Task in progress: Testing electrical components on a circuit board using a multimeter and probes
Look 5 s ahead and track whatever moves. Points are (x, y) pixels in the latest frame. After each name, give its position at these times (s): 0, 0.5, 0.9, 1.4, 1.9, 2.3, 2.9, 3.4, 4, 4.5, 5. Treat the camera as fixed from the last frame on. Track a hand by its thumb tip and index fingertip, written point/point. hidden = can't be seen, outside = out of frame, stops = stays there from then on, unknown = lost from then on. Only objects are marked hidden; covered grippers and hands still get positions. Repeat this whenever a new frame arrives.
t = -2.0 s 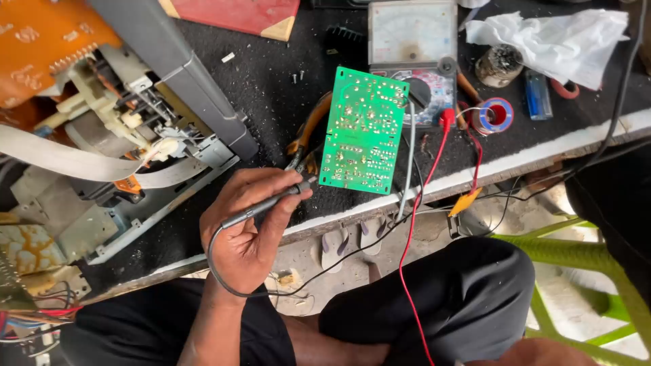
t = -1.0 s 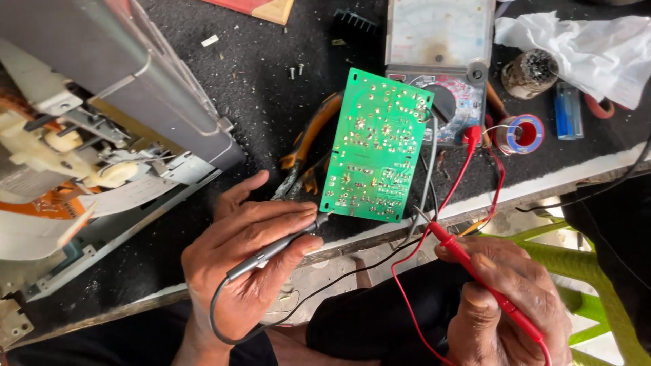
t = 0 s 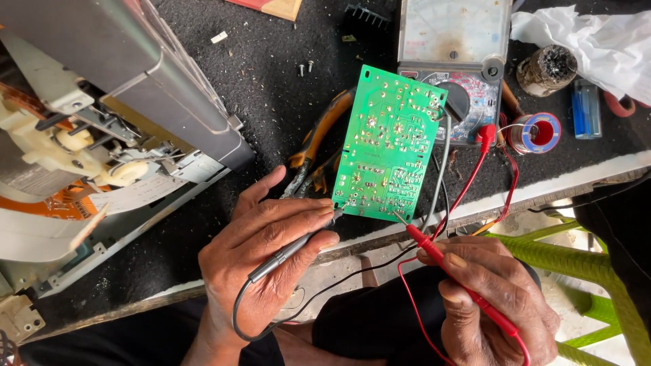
red multimeter probe: (459, 277) (439, 269) (425, 263) (410, 255) stops
right hand: (451, 293)/(455, 264) (427, 277)/(438, 260) (425, 276)/(428, 256) (406, 272)/(410, 250) (406, 270)/(409, 249) (404, 268)/(406, 248) (403, 272)/(405, 248) (405, 272)/(406, 247) stops

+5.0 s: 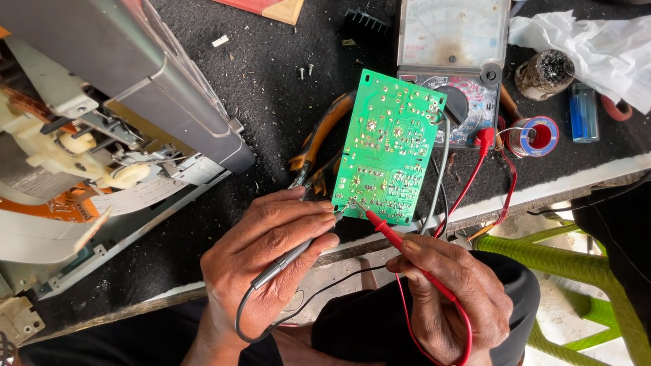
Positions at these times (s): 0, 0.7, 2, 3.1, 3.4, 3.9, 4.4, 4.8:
black multimeter probe: (295, 252) (294, 252) (295, 252) (328, 270) (340, 272) (343, 268) (349, 267) (352, 264)
red multimeter probe: (409, 254) (411, 253) (411, 252) (497, 247) (495, 240) (483, 243) (477, 245) (475, 245)
left hand: (334, 239)/(336, 221) (335, 239)/(335, 221) (335, 238)/(335, 222) (356, 256)/(355, 236) (371, 255)/(368, 242) (374, 253)/(371, 237) (376, 253)/(373, 237) (378, 250)/(377, 232)
right hand: (406, 272)/(409, 251) (407, 272)/(409, 250) (410, 267)/(413, 249) (499, 255)/(504, 244) (502, 251)/(496, 233) (466, 243)/(475, 235) (461, 244)/(470, 237) (459, 244)/(465, 236)

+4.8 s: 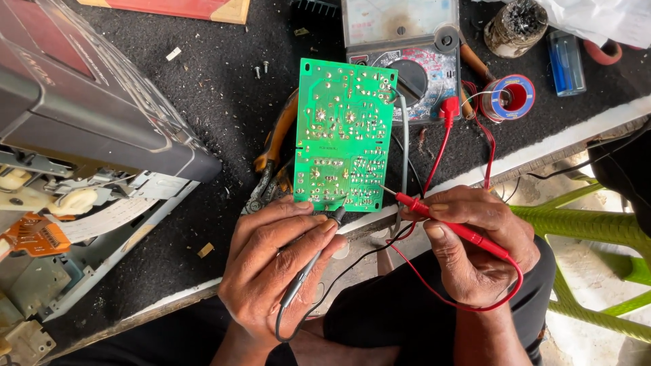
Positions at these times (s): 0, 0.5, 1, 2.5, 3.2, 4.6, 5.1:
red multimeter probe: (451, 224) (449, 227) (435, 239) (421, 239) (420, 240) (419, 239) (427, 236)
right hand: (434, 224)/(440, 215) (431, 226)/(435, 218) (417, 236)/(416, 226) (399, 238)/(399, 230) (398, 237)/(398, 229) (397, 236)/(397, 229) (406, 235)/(405, 228)

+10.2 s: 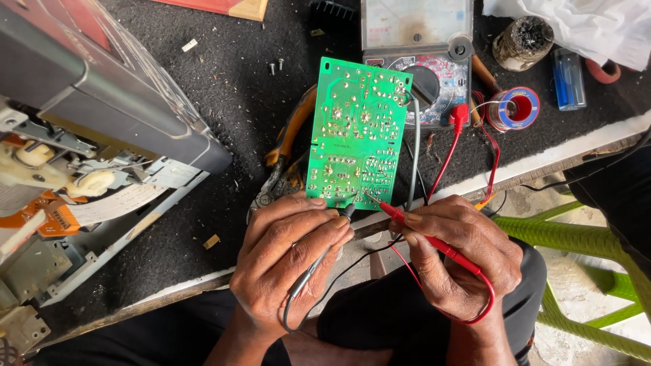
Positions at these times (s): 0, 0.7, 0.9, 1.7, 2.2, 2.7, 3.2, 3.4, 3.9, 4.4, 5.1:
red multimeter probe: (428, 237) (428, 237) (429, 237) (428, 237) (427, 238) (426, 238) (424, 237) (424, 238) (443, 239) (445, 236) (443, 230)
right hand: (410, 232)/(409, 225) (410, 231)/(407, 225) (410, 230)/(406, 225) (409, 232)/(408, 225) (408, 233)/(406, 226) (408, 235)/(408, 228) (407, 235)/(406, 227) (406, 235)/(405, 227) (428, 228)/(424, 225) (428, 224)/(425, 223) (429, 228)/(421, 220)

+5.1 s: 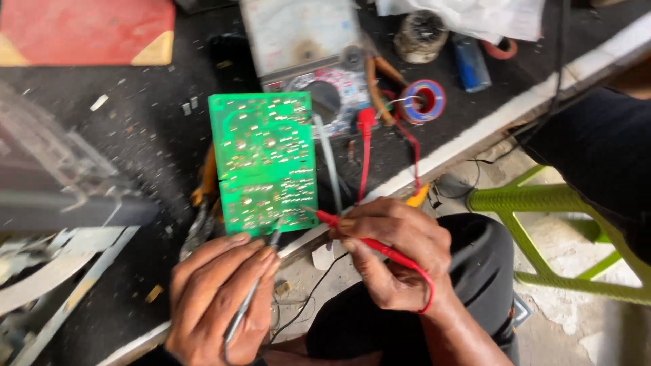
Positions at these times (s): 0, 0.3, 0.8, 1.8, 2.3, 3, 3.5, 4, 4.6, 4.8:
black multimeter probe: (254, 285) (252, 281) (250, 276) (249, 271) (235, 273) (256, 281) (267, 284) (255, 289) stops
red multimeter probe: (366, 240) (375, 237) (389, 235) (378, 77) (368, 77) (441, 95) (402, 223) (370, 242) (357, 246) (358, 246)
black multimeter selector dial: (319, 103) (319, 103) (319, 103) (333, 96) stops
left hand: (273, 258)/(269, 251) (269, 258)/(262, 254) (267, 259)/(256, 254) (265, 257)/(254, 252) (248, 268)/(236, 255) (277, 247)/(268, 243) (292, 255)/(285, 243) (279, 260)/(277, 250) (271, 263)/(271, 252) (272, 264)/(270, 251)
right hand: (350, 241)/(345, 233) (363, 237)/(352, 229) (382, 240)/(365, 226) (349, 100)/(351, 81) (362, 96)/(350, 88) (421, 96)/(411, 69) (392, 229)/(383, 208) (355, 247)/(356, 232) (341, 251)/(341, 237) (342, 250)/(343, 238)

